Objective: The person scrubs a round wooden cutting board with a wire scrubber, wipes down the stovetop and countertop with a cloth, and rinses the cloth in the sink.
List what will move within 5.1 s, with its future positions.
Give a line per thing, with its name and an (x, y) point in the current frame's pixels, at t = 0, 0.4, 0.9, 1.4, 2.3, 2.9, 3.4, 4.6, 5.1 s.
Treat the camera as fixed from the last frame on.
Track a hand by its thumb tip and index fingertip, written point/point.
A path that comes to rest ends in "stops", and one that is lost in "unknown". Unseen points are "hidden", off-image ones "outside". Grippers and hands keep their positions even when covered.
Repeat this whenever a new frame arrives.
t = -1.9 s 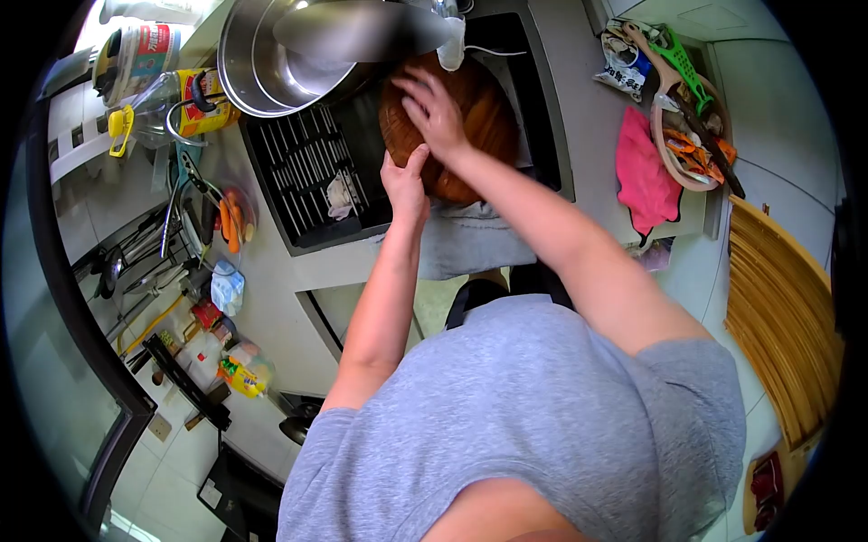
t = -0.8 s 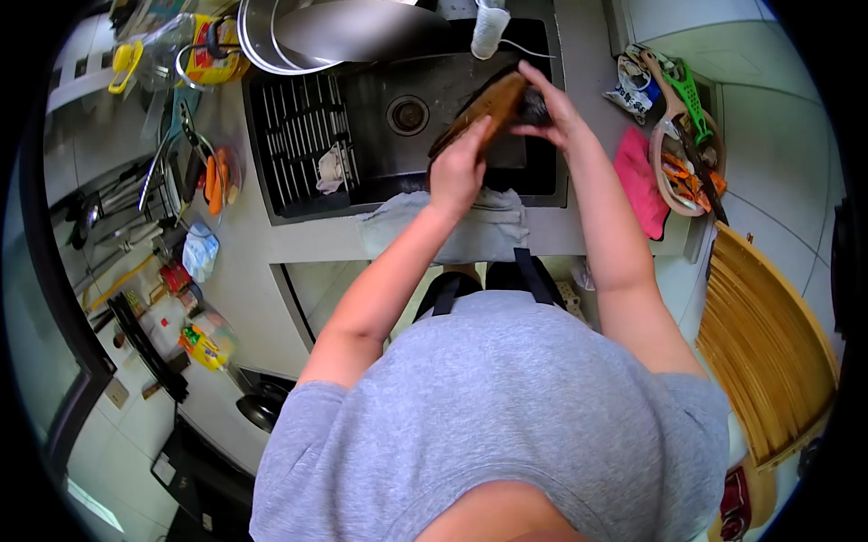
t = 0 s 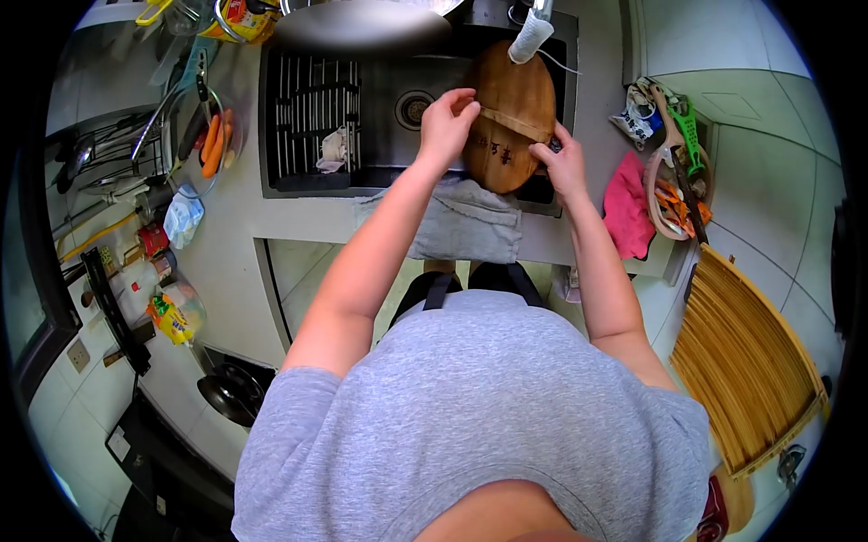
round wooden board: (510, 117) (472, 141) (467, 131) (471, 129) (448, 122) (372, 155) (308, 197) (272, 258) (275, 248)
steel wire scrubber: hidden hidden (521, 127) hidden hidden (533, 102) hidden (331, 130) (331, 130)
left hand: (476, 104)/(473, 94) (450, 90)/(455, 103) (443, 162)/(446, 142) (456, 174)/(452, 147) (425, 171)/(423, 145) (349, 180)/(345, 168) (287, 239)/(272, 221) (257, 291)/(247, 272) (254, 284)/(246, 263)
right hand: (532, 147)/(537, 119) (518, 184)/(501, 150) (515, 133)/(520, 108) (493, 81)/(491, 67) (538, 27)/(562, 8) (516, 88)/(524, 80) (502, 147)/(502, 141) (452, 234)/(434, 203) (451, 238)/(438, 217)

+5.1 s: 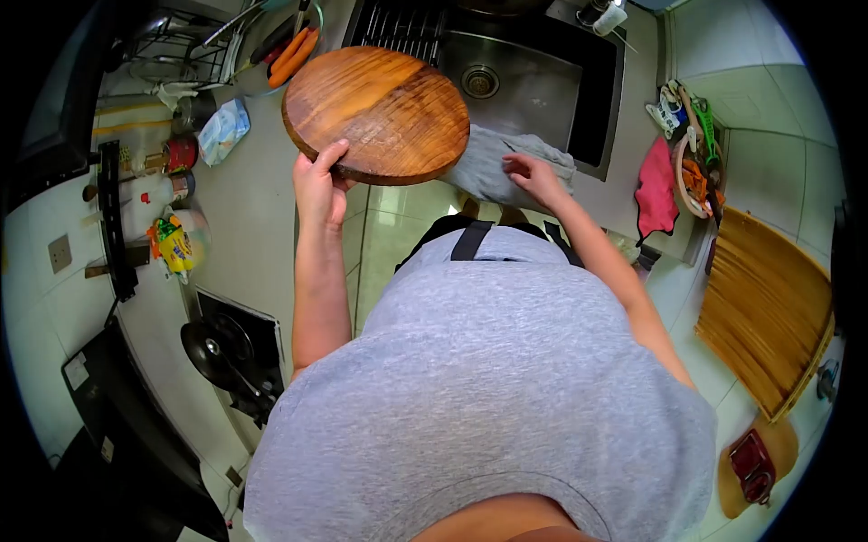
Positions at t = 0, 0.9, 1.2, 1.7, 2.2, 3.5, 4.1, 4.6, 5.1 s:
round wooden board: (376, 115) (411, 42) outside (316, 60) (333, 120) (524, 126) (503, 112) (486, 75) (433, 102)
pink cloth: (655, 188) (655, 188) (655, 188) (655, 188) (655, 188) (494, 96) (578, 22) (402, 64) outside
left hand: (341, 143)/(332, 129) (354, 82)/(341, 45) (237, 66)/(230, 31) (253, 116)/(242, 97) (281, 149)/(271, 134) (492, 180)/(485, 139) (455, 177)/(447, 131) (422, 150)/(409, 101) (381, 180)/(361, 123)
right hand: (513, 180)/(504, 159) (571, 141)/(573, 111) (584, 126)/(573, 102) (565, 154)/(564, 131) (542, 183)/(572, 158) (502, 159)/(507, 96) (580, 33)/(594, 14) (374, 125)/(345, 89) outside

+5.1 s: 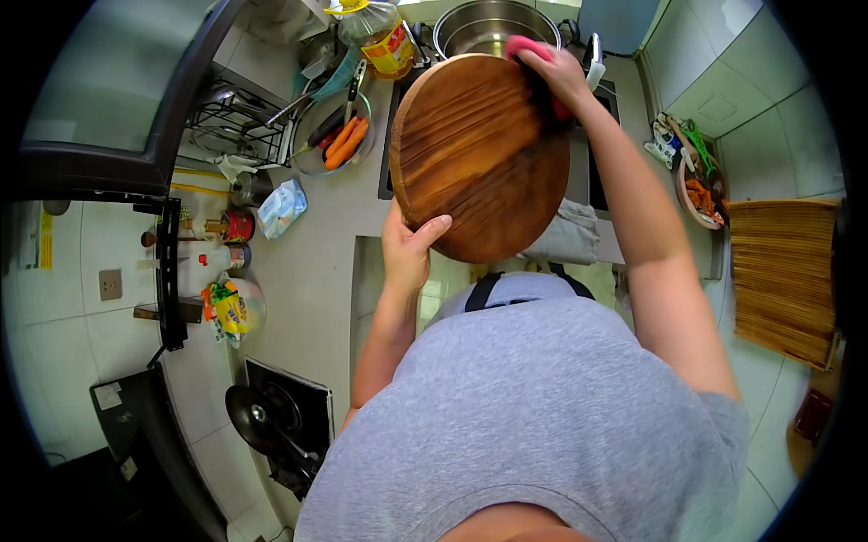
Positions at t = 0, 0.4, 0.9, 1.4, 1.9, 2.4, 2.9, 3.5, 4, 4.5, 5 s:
round wooden board: (480, 157) (469, 134) (503, 149) (513, 187) (529, 144) (488, 166) (504, 174) (440, 131) (499, 142) (485, 163) (515, 179)
pink cloth: (534, 57) (573, 170) (610, 148) (590, 132) (463, 130) (567, 108) (469, 85) (573, 169) (619, 136) (643, 122) (474, 114)
left hand: (448, 217)/(429, 177) (433, 201)/(414, 166) (388, 157)/(386, 129) (469, 195)/(478, 168) (483, 167)/(475, 135) (445, 197)/(436, 168) (458, 183)/(450, 154) (367, 179)/(361, 156) (387, 170)/(394, 122) (456, 187)/(446, 152) (487, 193)/(481, 162)
right hand: (520, 53)/(518, 53) (596, 131)/(551, 126) (599, 143)/(587, 109) (587, 156)/(568, 114) (458, 164)/(442, 139) (560, 98)/(562, 93) (461, 143)/(454, 105) (596, 142)/(572, 136) (600, 143)/(586, 116) (654, 107)/(640, 87) (476, 118)/(468, 100)

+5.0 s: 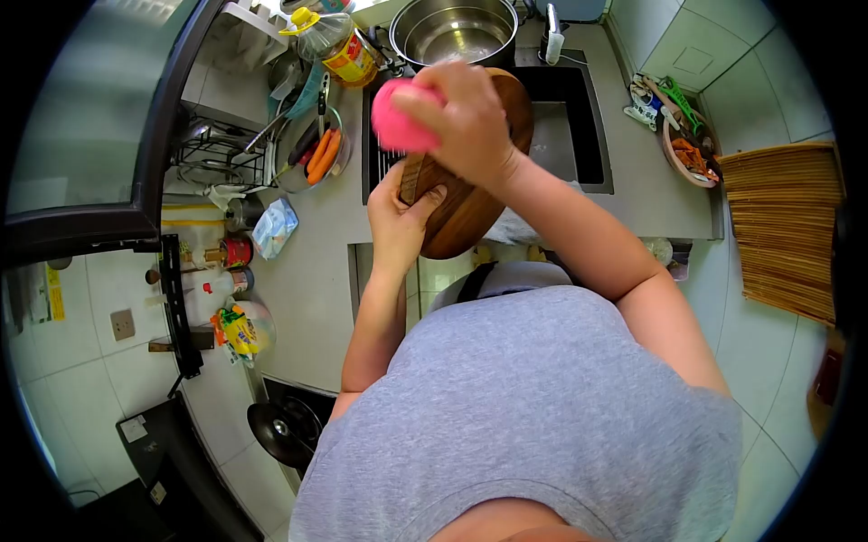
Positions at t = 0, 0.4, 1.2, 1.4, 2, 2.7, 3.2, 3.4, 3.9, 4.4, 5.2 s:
round wooden board: (469, 169) (435, 148) (352, 161) (347, 166) (372, 161) (585, 111) (702, 200) (704, 200) (529, 156) (413, 173) (382, 237)
pink cloth: (406, 115) (536, 105) (515, 181) (558, 181) (563, 207) stops
left hand: (442, 189)/(432, 158) (395, 205)/(376, 174) (310, 210)/(306, 198) (303, 224)/(305, 210) (319, 216)/(323, 199) (366, 212)/(370, 197) (379, 190)/(388, 187) (383, 198)/(390, 197) (370, 211)/(369, 202) (324, 234)/(326, 226) (352, 319)/(333, 310)
right hand: (413, 118)/(397, 102) (526, 92)/(538, 74) (518, 192)/(499, 173) (555, 194)/(541, 173) (503, 197)/(502, 167) (655, 171)/(680, 135) (759, 249)/(763, 243) (740, 258)/(763, 249) (598, 223)/(580, 217) (488, 185)/(465, 178) (420, 192)/(392, 202)

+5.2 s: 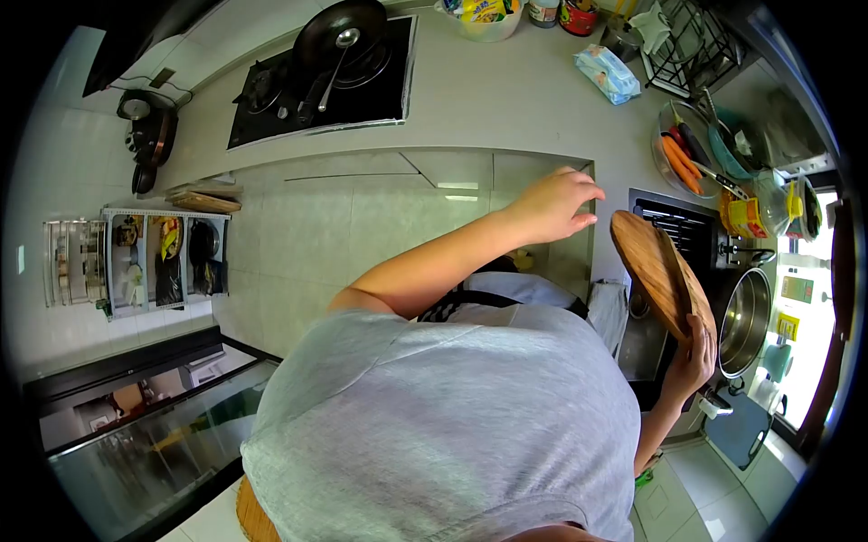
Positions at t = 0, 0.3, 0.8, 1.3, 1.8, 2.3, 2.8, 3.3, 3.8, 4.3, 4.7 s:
round wooden board: (662, 282) (657, 285) (662, 347) (761, 290) (803, 282) (771, 398) (697, 490) (693, 461) (693, 457) stops
left hand: (592, 224)/(601, 199) (623, 322)/(653, 293) (646, 346)/(669, 345) (793, 275)/(800, 258) unknown
right hand: (691, 339)/(695, 318) (681, 340)/(686, 320) (682, 391)/(695, 380) (679, 434)/(700, 434) (624, 419)/(641, 418) (671, 464)/(674, 491) (677, 508)/(672, 521) (683, 472)/(679, 482) (683, 467)/(672, 485) (630, 404)/(639, 409) (612, 388)/(618, 391)

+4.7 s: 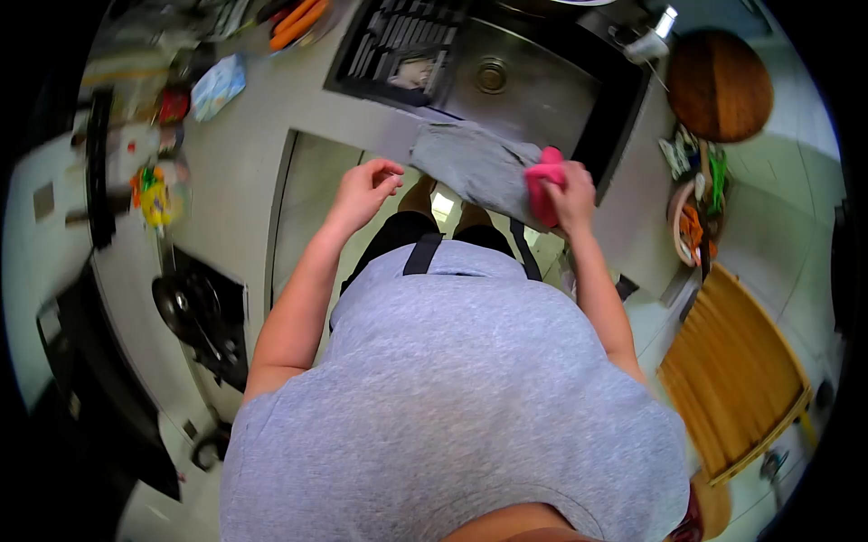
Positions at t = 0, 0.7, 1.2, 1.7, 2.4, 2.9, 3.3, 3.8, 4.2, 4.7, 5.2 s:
pink cloth: (545, 186) (325, 272) (280, 330) (283, 355) (244, 389) (258, 377) (255, 364) (249, 341) (246, 332) (246, 312) (244, 294)
left hand: (398, 178)/(401, 172) (315, 296)/(298, 255) (272, 359)/(266, 342) (277, 381)/(272, 373) (235, 388)/(228, 395) (246, 377)/(235, 379) (247, 362)/(238, 365) (244, 339)/(231, 339) (237, 321)/(224, 320) (238, 332)/(230, 325) (233, 321)/(224, 316)
right hand: (547, 180)/(558, 172) (295, 302)/(295, 257) (271, 327)/(271, 311) (275, 345)/(272, 336) (251, 390)/(241, 385) (264, 373)/(254, 369) (261, 356)/(250, 352) (265, 337)/(253, 331) (252, 339)/(238, 335) (238, 335)/(227, 325) (238, 320)/(225, 313)

